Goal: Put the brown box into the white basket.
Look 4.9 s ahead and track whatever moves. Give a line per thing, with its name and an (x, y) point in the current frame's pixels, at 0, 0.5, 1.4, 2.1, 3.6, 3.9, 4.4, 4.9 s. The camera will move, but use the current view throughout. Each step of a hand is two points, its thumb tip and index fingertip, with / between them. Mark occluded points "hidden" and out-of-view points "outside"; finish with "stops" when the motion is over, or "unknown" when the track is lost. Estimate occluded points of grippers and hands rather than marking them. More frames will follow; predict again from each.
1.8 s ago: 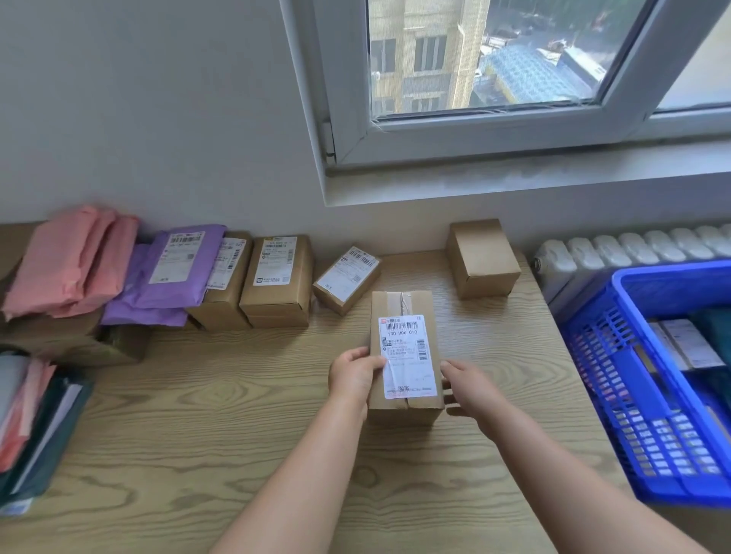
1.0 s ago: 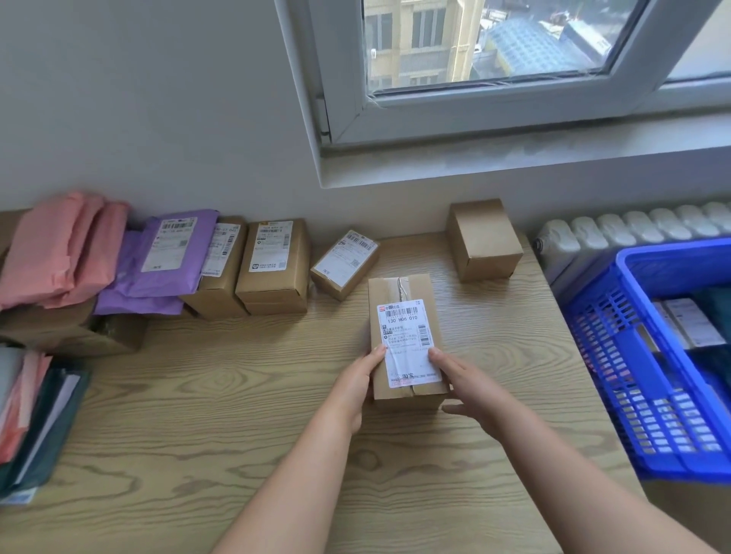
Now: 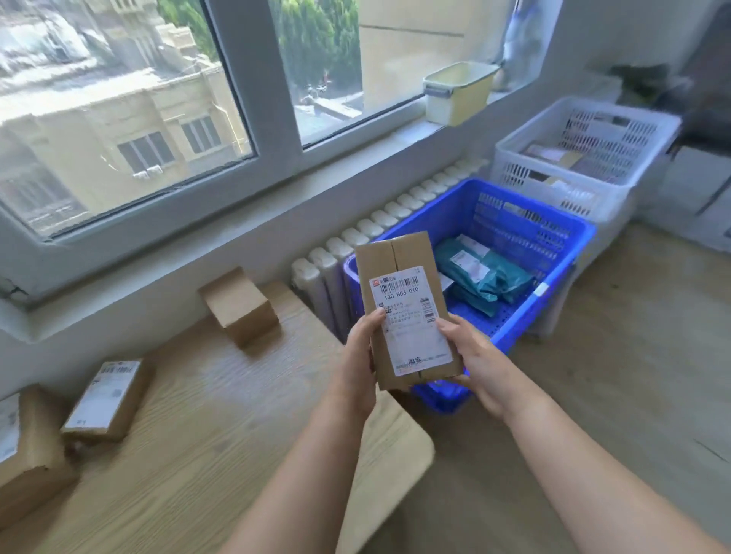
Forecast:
brown taped box with white label: (408, 312) (654, 239) (716, 107) (645, 86) (628, 139) (628, 140) (639, 122) (637, 100)
left hand: (388, 312)/(398, 312) (623, 238)/(622, 250) (698, 108)/(682, 130) (625, 93)/(626, 101) (627, 142)/(613, 159) (622, 146)/(614, 161) (626, 128)/(622, 144) (627, 103)/(623, 119)
right hand: (435, 320)/(428, 313) (682, 250)/(659, 251) outside/(718, 121) (657, 89)/(640, 98) (627, 138)/(614, 148) (628, 136)/(616, 148) (638, 119)/(625, 136) (627, 99)/(622, 113)

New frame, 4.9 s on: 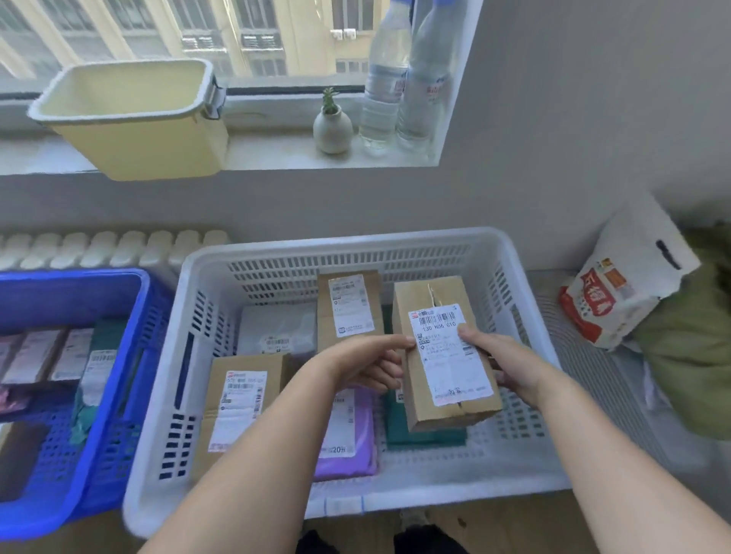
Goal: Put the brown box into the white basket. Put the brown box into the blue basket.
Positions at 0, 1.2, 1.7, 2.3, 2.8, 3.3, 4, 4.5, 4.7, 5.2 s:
brown taped box with white label: (444, 353) (407, 321) (404, 322) (401, 318) (401, 318) hidden hidden hidden hidden hidden
left hand: (419, 344)/(406, 364) (386, 326)/(370, 303) (387, 320)/(369, 293) (361, 329)/(346, 299) (162, 404)/(119, 373) outside outside outside outside outside
right hand: (457, 330)/(450, 345) (413, 317)/(415, 316) (408, 315)/(423, 320) (403, 312)/(408, 305) (232, 362)/(232, 334) outside outside outside outside outside

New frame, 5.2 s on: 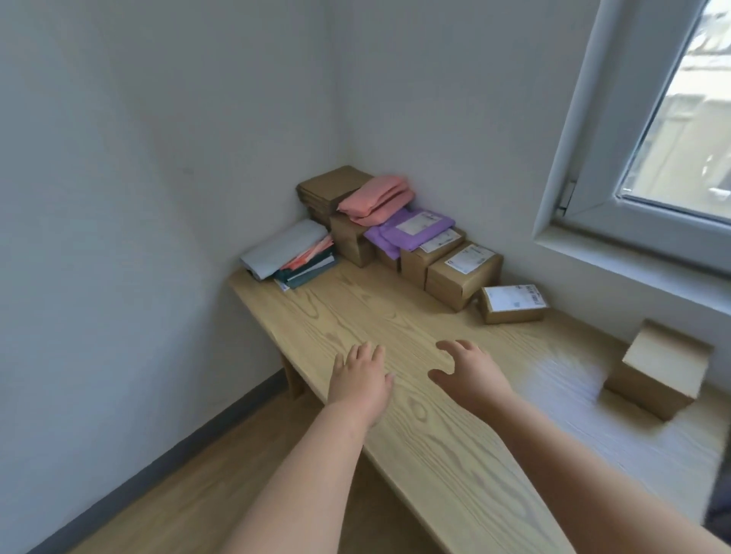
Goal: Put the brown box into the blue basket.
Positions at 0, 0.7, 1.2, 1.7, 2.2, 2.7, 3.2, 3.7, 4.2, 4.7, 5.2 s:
small brown box with white label: (513, 303) (513, 303) (518, 303) (514, 321) (514, 315) (505, 292) (486, 275) (508, 329) outside outside outside
left hand: (393, 369)/(383, 339) (464, 288)/(469, 277) (496, 292)/(506, 278) (502, 315)/(497, 308) (502, 303)/(490, 292) (490, 279)/(488, 269) (466, 262)/(469, 252) (490, 310)/(494, 303) outside/(719, 520) outside outside
right hand: (431, 371)/(438, 342) (483, 305)/(500, 297) (508, 307)/(529, 313) (514, 324)/(517, 320) (504, 319)/(523, 315) (483, 288)/(520, 283) (462, 275)/(502, 266) (488, 326)/(523, 319) outside outside outside

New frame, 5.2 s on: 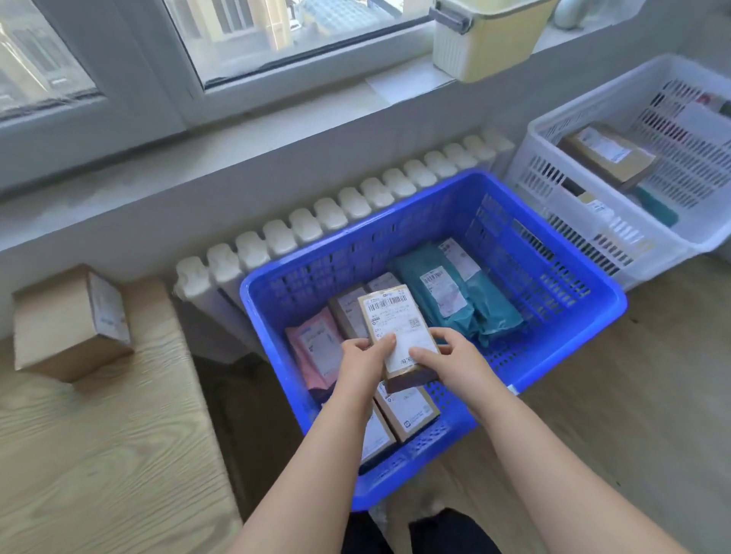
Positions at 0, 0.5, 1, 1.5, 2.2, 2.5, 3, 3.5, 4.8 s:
small brown box with white label: (400, 336) (395, 309) (391, 292) (391, 291) (391, 288) stops
left hand: (398, 333)/(380, 342) (397, 315)/(391, 312) (388, 306)/(377, 295) (390, 306)/(384, 293) (388, 302)/(378, 291) (387, 301)/(374, 293) (327, 314)/(324, 299) (124, 470)/(131, 436) outside
right hand: (411, 352)/(418, 334) (407, 311)/(405, 303) (414, 306)/(405, 282) (416, 302)/(399, 281) (416, 300)/(399, 281) (414, 300)/(403, 275) (364, 306)/(348, 280) (193, 398)/(171, 357) (55, 368)/(86, 321)

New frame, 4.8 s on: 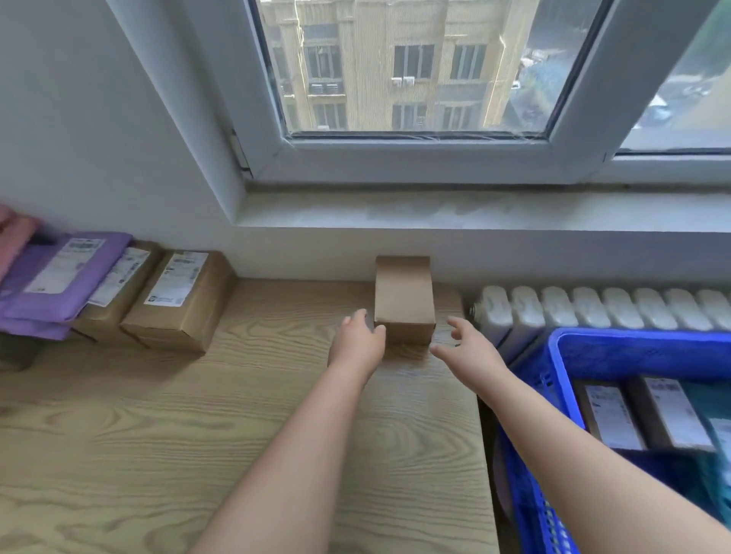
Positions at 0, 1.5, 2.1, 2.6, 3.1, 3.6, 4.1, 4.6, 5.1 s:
brown box with blue-marked label: (404, 299) (418, 435) (384, 461) (368, 467) (370, 471) (393, 472) (547, 526) outside outside
left hand: (377, 324)/(361, 309) (386, 378)/(389, 394) (366, 461)/(372, 442) (340, 455)/(352, 436) (340, 465)/(355, 436) (369, 437)/(383, 440) (562, 521)/(564, 512) outside outside
right hand: (431, 343)/(449, 312) (435, 429)/(432, 423) (402, 468)/(406, 458) (372, 528)/(385, 462) (373, 543)/(379, 462) (394, 534)/(395, 476) outside/(579, 536) outside outside

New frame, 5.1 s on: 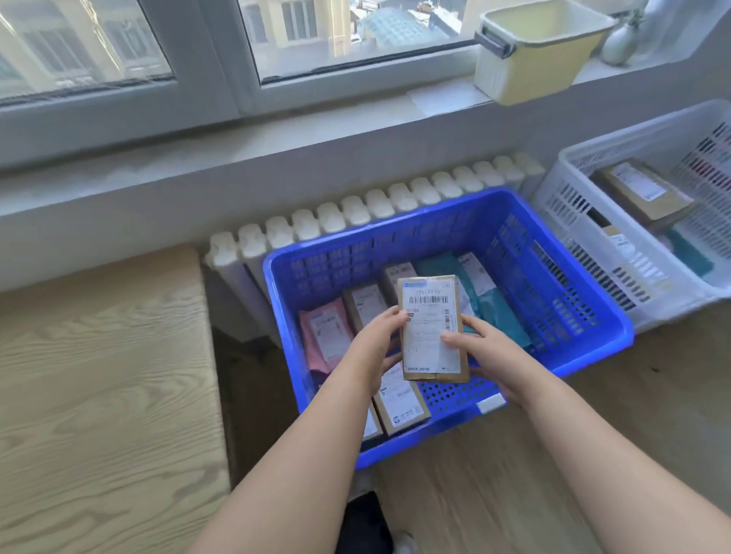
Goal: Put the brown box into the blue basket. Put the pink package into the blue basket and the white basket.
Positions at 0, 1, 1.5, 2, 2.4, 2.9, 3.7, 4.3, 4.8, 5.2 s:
brown box with blue-marked label: (432, 328) (439, 363) (437, 378) (439, 373) (442, 375) (442, 375) hidden hidden hidden hidden
left hand: (407, 317)/(413, 311) (419, 359)/(426, 351) (416, 379)/(414, 382) (418, 387)/(414, 383) (404, 372)/(393, 364) (297, 394)/(285, 384) outside outside outside outside
right hand: (439, 336)/(446, 316) (441, 360)/(434, 361) (444, 373)/(442, 375) (454, 366)/(460, 371) (443, 343)/(442, 343) (331, 352)/(330, 350) outside outside outside outside

